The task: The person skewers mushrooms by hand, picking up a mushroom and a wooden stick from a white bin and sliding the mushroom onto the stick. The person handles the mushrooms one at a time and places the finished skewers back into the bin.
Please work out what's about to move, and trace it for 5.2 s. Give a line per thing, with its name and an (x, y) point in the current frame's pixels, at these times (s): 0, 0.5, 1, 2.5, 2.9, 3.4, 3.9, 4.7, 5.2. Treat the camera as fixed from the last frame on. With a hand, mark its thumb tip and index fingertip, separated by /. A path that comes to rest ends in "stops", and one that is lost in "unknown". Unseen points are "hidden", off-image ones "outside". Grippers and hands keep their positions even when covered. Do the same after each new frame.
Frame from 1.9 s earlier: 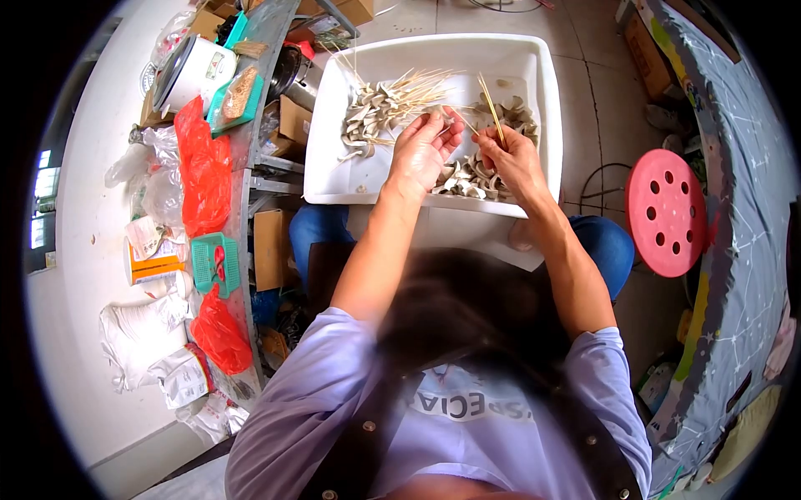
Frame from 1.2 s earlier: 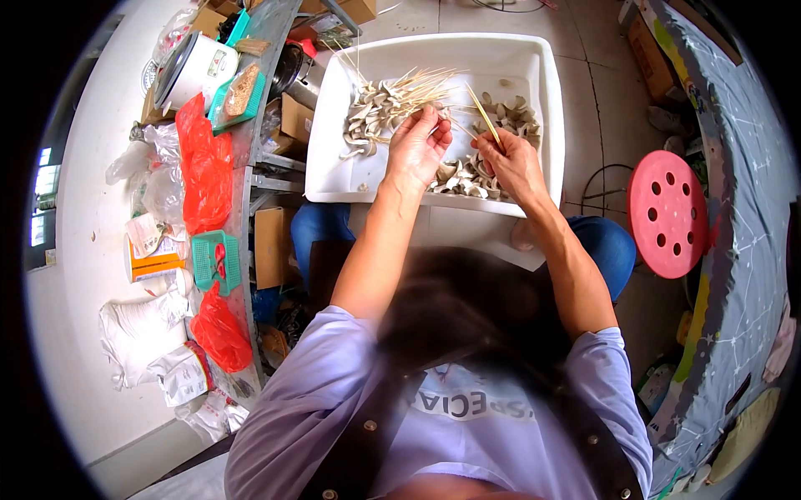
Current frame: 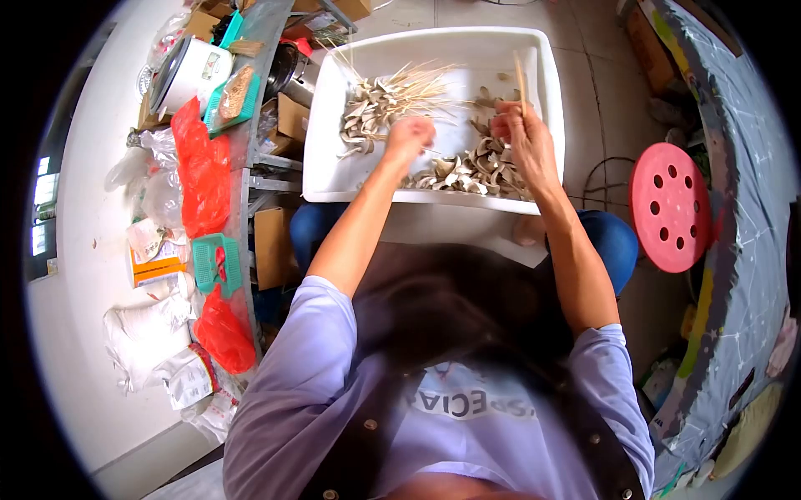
small bunch of wooden skewers: (522, 87) (495, 97) (493, 99) (484, 106) (478, 118) (489, 101) (503, 102) (476, 121) (472, 122)
gray oyster mushroom piece: hidden hidden hidden (444, 114) (446, 123) (460, 130) (422, 125) (414, 114) (411, 110)
wooden skewer: hidden hidden hidden (463, 109) (465, 115) (480, 113) (491, 99) (450, 129) (449, 131)
left hand: (433, 132)/(433, 126) (440, 157)/(440, 153) (439, 164)/(439, 162) (439, 119)/(448, 108) (454, 131)/(458, 120) (468, 139)/(465, 134) (430, 132)/(430, 129) (414, 122)/(417, 116) (410, 116)/(409, 112)
right hand: (512, 108)/(499, 109) (493, 115)/(486, 124) (490, 121)/(483, 131) (479, 131)/(476, 136) (475, 136)/(481, 142) (474, 137)/(478, 134) (485, 128)/(489, 141) (476, 146)/(471, 145) (477, 146)/(475, 146)

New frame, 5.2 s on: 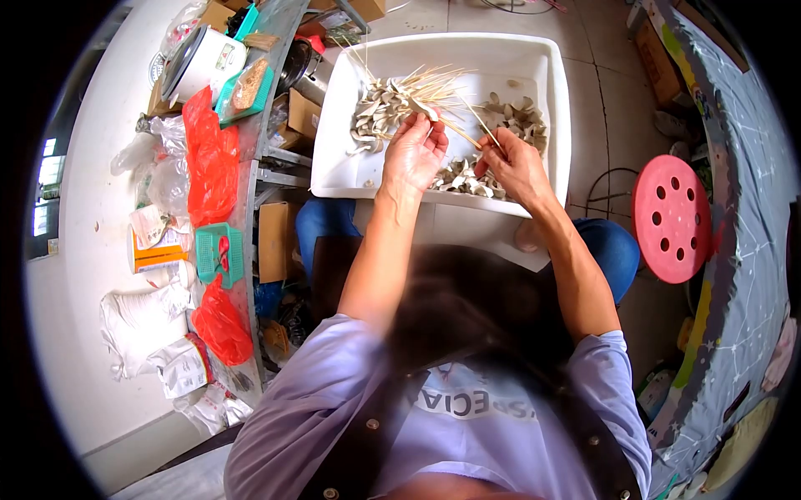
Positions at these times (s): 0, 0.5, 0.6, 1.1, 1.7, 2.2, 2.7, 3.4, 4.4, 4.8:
small bunch of wooden skewers: (483, 125) (488, 118) (488, 121) (485, 126) (512, 101) hidden hidden hidden hidden hidden
gray oyster mushroom piece: hidden hidden hidden hidden hidden (465, 174) (440, 121) (429, 108) stops
wooden skewer: hidden hidden hidden hidden hidden (511, 96) (488, 119) (464, 133) stops
wooden skewer: hidden hidden hidden hidden hidden (537, 91) (502, 102) (487, 122) stops
left hand: (423, 116)/(423, 112) (431, 113)/(430, 112) (435, 113)/(435, 113) (443, 117)/(443, 120) (439, 118)/(438, 122) (465, 181)/(459, 168) (449, 128)/(456, 124) (423, 110)/(427, 104) (430, 113)/(434, 109) (444, 122)/(445, 120)
right hand: (487, 148)/(484, 148) (487, 141)/(490, 144) (487, 141)/(491, 145) (483, 141)/(491, 142) (509, 129)/(508, 137) (524, 114)/(517, 126) (504, 128)/(506, 140) (488, 143)/(494, 150) (482, 144)/(486, 154) (480, 146)/(484, 155)

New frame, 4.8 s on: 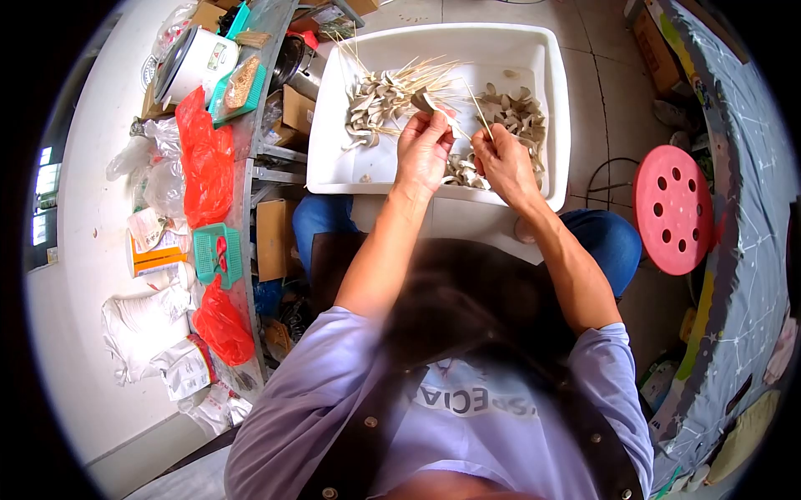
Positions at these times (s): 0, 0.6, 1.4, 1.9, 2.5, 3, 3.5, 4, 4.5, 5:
gray oyster mushroom piece: (425, 102) (388, 87) hidden hidden hidden hidden hidden hidden hidden hidden
gray oyster mushroom piece: hidden hidden (444, 135) (448, 119) (461, 132) (444, 118) (418, 104) (413, 102) (417, 103) (424, 103)
wooden skewer: (481, 114) (519, 87) (501, 91) (458, 117) (476, 109) (483, 104) (452, 124) stops
left hand: (438, 114)/(440, 112) (385, 88)/(390, 92) (444, 136)/(445, 128) (429, 109)/(437, 111) (462, 137)/(465, 132) (439, 116)/(445, 119) (408, 108)/(418, 108) (407, 103)/(412, 105) (412, 106)/(419, 105) (420, 106)/(423, 112)
right hand: (477, 138)/(481, 147) (515, 111)/(507, 113) (499, 114)/(490, 124) (474, 138)/(476, 145) (472, 140)/(480, 135) (486, 126)/(488, 128) (476, 144)/(474, 144) (476, 146)/(475, 146) stops

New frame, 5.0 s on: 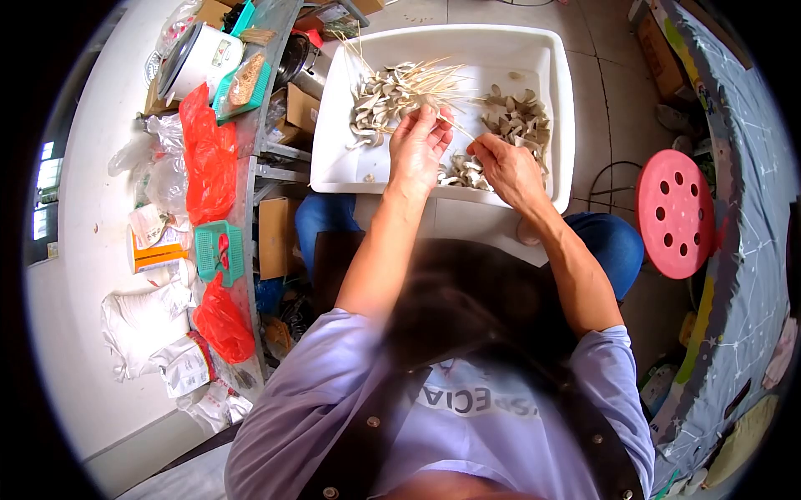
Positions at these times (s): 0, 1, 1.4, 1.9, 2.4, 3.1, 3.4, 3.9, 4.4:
wooden skewer: (457, 127) (446, 110) hidden hidden hidden hidden hidden hidden hidden
left hand: (427, 107)/(429, 112) (435, 112)/(436, 118) (331, 79)/(334, 82) (251, 69)/(255, 57) (242, 66)/(237, 68) (252, 65)/(243, 75) (255, 61)/(250, 61) (244, 67)/(250, 60) (234, 75)/(237, 64)
right hand: (480, 149)/(476, 151) (482, 146)/(487, 124) (488, 141)/(488, 127) (473, 144)/(470, 133) (463, 156)/(466, 145) (459, 162)/(461, 152) (463, 160)/(466, 155) (470, 167)/(472, 158) (462, 164)/(460, 157)

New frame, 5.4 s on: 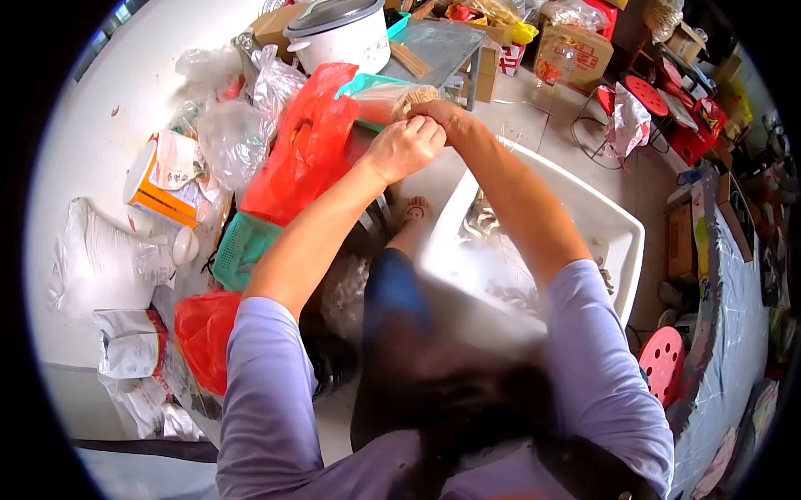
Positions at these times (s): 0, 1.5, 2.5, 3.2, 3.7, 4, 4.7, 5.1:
large bundle of wooden skewers: hidden (563, 256) (634, 272) (647, 289) (645, 295) (652, 297) (649, 293) (645, 292)
wooden skewer: hidden hidden hidden (615, 302) (620, 319) (626, 308) (639, 285) (632, 287)
left hand: (428, 141)/(432, 135) (558, 263)/(569, 275) (565, 275)/(562, 275) (609, 309)/(611, 307) (613, 323)/(617, 322) (609, 326)/(612, 319) (583, 271)/(579, 268) (526, 289)/(525, 287)
right hand: (404, 109)/(406, 116) (551, 287)/(549, 282) (624, 285)/(617, 286) (629, 300)/(627, 303) (629, 304)/(623, 302) (635, 300)/(630, 298) (633, 307)/(626, 307) (628, 304)/(621, 304)

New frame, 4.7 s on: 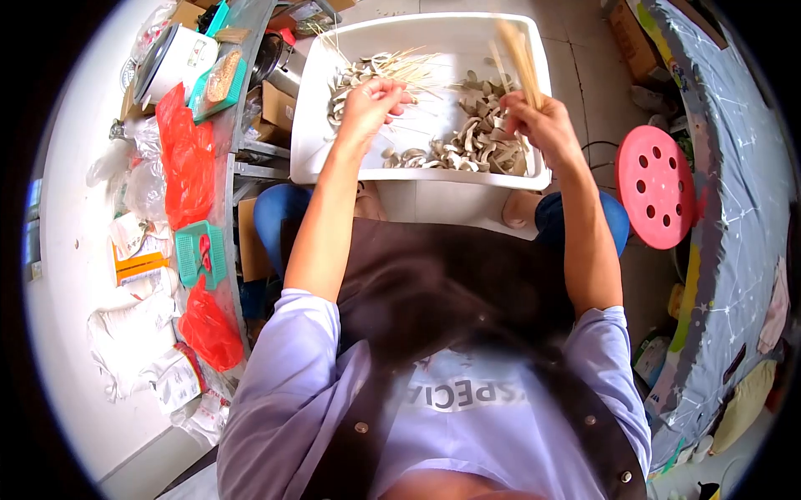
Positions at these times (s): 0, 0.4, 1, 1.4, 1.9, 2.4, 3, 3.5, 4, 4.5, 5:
large bundle of wooden skewers: (524, 72) (524, 74) (507, 74) (468, 96) (466, 97) (468, 98) (526, 65) (495, 72) (498, 72) (460, 96) (472, 93)
wooden skewer: (499, 69) (491, 77) (478, 91) (436, 118) (432, 115) (438, 121) hidden hidden hidden hidden hidden
gray oyster mushroom piece: hidden hidden (420, 126) (400, 97) (397, 91) (411, 99) (355, 80) hidden hidden hidden hidden
gray oyster mushroom piece: hidden hidden hidden hidden hidden hidden hidden hidden (412, 121) (444, 122) (440, 126)
left hand: (408, 95)/(410, 94) (414, 145)/(416, 144) (420, 133)/(418, 119) (395, 101)/(393, 86) (390, 98)/(384, 84) (406, 104)/(404, 92) (347, 78)/(352, 82) (416, 164)/(417, 152) (414, 122)/(413, 114) (441, 98)/(442, 98) (441, 98)/(438, 102)
right hand: (510, 99)/(503, 103) (505, 99)/(498, 104) (489, 106)/(481, 111) (462, 135)/(456, 139) (462, 138)/(454, 140) (462, 136)/(455, 140) (508, 92)/(500, 91) (484, 102)/(478, 104) (493, 98)/(484, 108) (467, 120)/(465, 136) (469, 123)/(468, 130)

